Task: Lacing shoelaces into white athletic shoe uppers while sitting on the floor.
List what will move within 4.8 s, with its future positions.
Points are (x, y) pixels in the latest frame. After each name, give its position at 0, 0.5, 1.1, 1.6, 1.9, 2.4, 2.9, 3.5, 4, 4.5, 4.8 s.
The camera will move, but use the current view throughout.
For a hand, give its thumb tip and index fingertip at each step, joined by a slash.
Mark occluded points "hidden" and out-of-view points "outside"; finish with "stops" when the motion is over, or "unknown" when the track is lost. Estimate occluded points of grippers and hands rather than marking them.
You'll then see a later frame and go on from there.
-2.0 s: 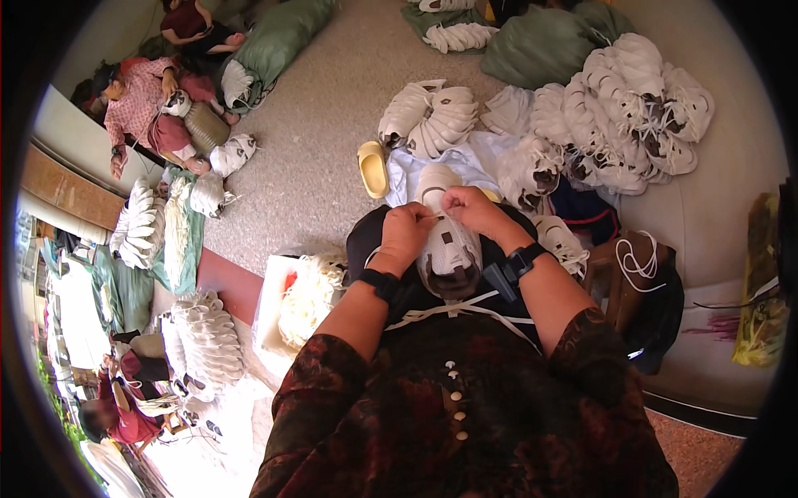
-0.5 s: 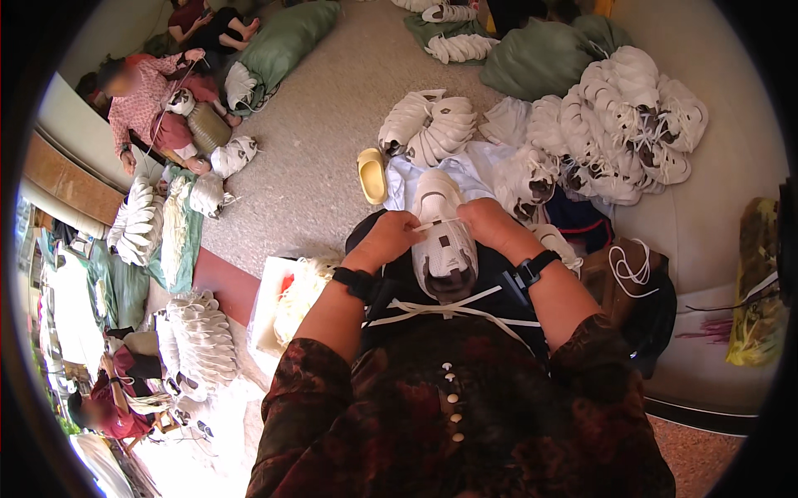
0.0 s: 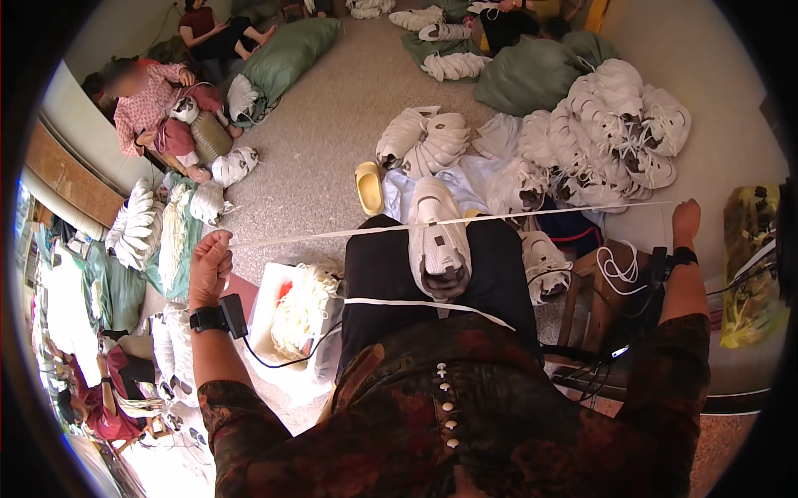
flat white shoelace: (438, 223) (431, 223) (407, 241) (412, 234) (414, 233) (423, 230) (396, 226) (404, 224) (407, 229) stops
left hand: (228, 235)/(232, 234) (219, 311)/(219, 314) (286, 288)/(288, 296) (378, 250)/(377, 254) (396, 248)/(395, 251) (426, 245)/(426, 248) (441, 230)/(437, 233) (437, 238)/(438, 233) (436, 247)/(437, 244) (434, 248)/(443, 231) (436, 251)/(443, 238)
right hand: (688, 206)/(689, 206) (613, 194)/(617, 199) (451, 218)/(452, 217) (451, 218)/(455, 216) (441, 219)/(444, 217) (443, 217)/(447, 217) (447, 232)/(447, 230) stops

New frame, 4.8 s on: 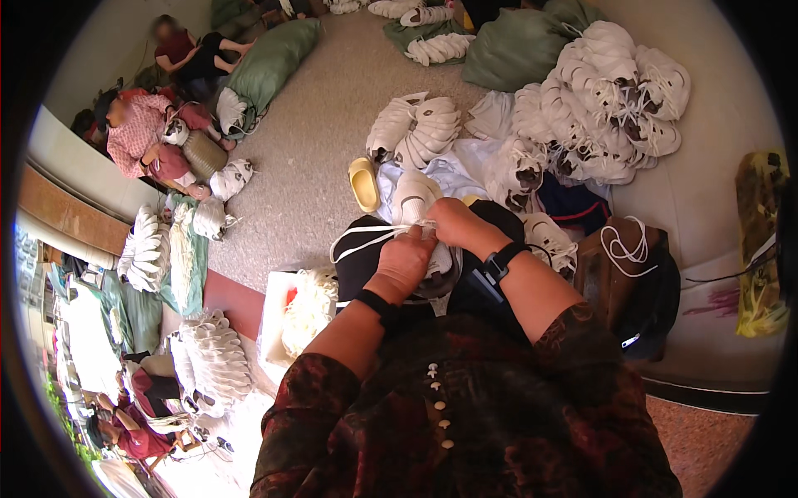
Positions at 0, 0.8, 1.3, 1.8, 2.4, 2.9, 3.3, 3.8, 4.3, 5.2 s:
flat white shoelace: (394, 229) (387, 221) (390, 235) (409, 225) (413, 226) (418, 221) (413, 224) (422, 210) (424, 213) (415, 223)
left hand: (422, 249)/(429, 235) (425, 232)/(422, 233) (333, 232)/(333, 233) (405, 226)/(402, 222) (406, 225)/(402, 225) (418, 236)/(408, 233) (411, 232)/(405, 228) (405, 231)/(403, 227) (415, 239)/(413, 235) (410, 224)/(412, 216)
right hand: (439, 227)/(436, 224) (435, 222)/(433, 219) (422, 227)/(423, 228) (423, 233)/(416, 222) (420, 230)/(420, 228) (425, 230)/(422, 227) (418, 231)/(421, 229) (446, 190)/(446, 199) (450, 182)/(445, 181) (422, 232)/(421, 235)

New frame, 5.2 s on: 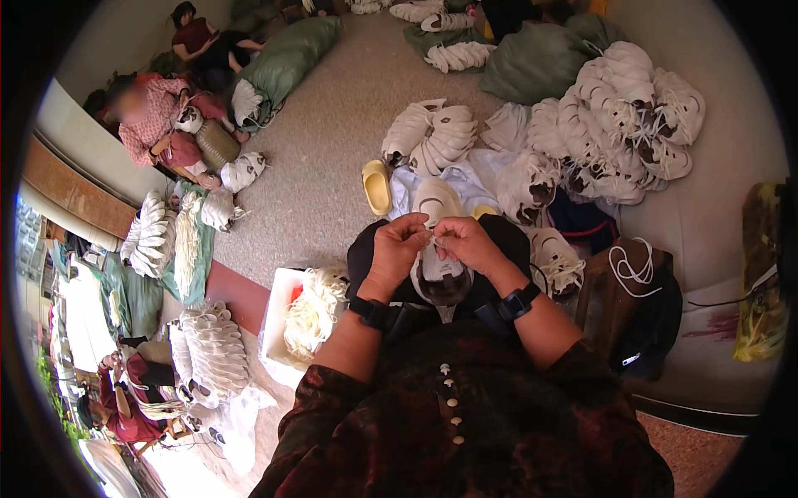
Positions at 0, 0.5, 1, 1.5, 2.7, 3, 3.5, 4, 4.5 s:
flat white shoelace: (431, 232) (439, 231) (499, 245) (493, 236) (497, 239) (432, 285) (440, 253) (447, 254) (445, 258)
left hand: (426, 232)/(429, 225) (448, 267)/(452, 249) (444, 272)/(462, 251) (430, 228)/(430, 225) (421, 220)/(424, 213) (440, 248)/(446, 227) (463, 283)/(461, 278) (483, 324)/(474, 316) (475, 331)/(475, 325)
right hand: (437, 241)/(437, 243) (444, 224)/(449, 234) unknown

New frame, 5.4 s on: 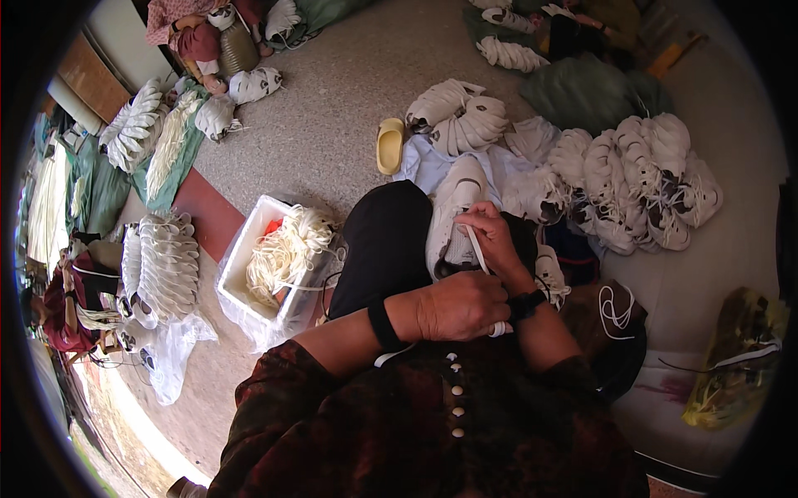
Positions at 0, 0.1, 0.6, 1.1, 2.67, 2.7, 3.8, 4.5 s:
flat white shoelace: (475, 244) (481, 243) (462, 217) (461, 219) (467, 216) (461, 216) (456, 211) (405, 196)
left hand: (498, 328)/(494, 316) (497, 326)/(494, 314) (249, 213)/(257, 234) (413, 220)/(417, 204) (234, 258)/(228, 263) (243, 255)/(237, 261) (437, 219)/(431, 223) (466, 221)/(465, 216)
right hand: (462, 230)/(459, 217) (469, 219)/(467, 214) (594, 253)/(583, 267) (490, 232)/(492, 219) (668, 277)/(671, 283) (657, 269)/(660, 277) (482, 214)/(485, 220) (468, 223)/(472, 222)

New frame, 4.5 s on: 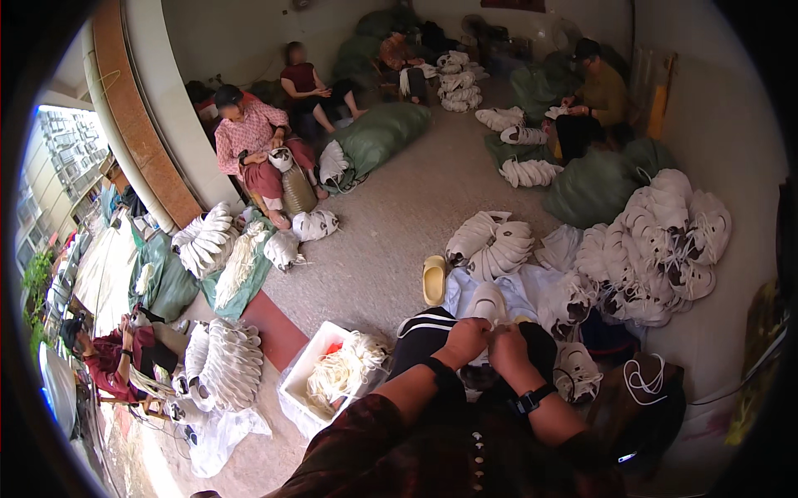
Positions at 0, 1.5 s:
flat white shoelace: (439, 320) (475, 328)
left hand: (490, 334)/(489, 330) (469, 328)/(467, 328)
right hand: (493, 336)/(496, 335) (481, 339)/(480, 330)

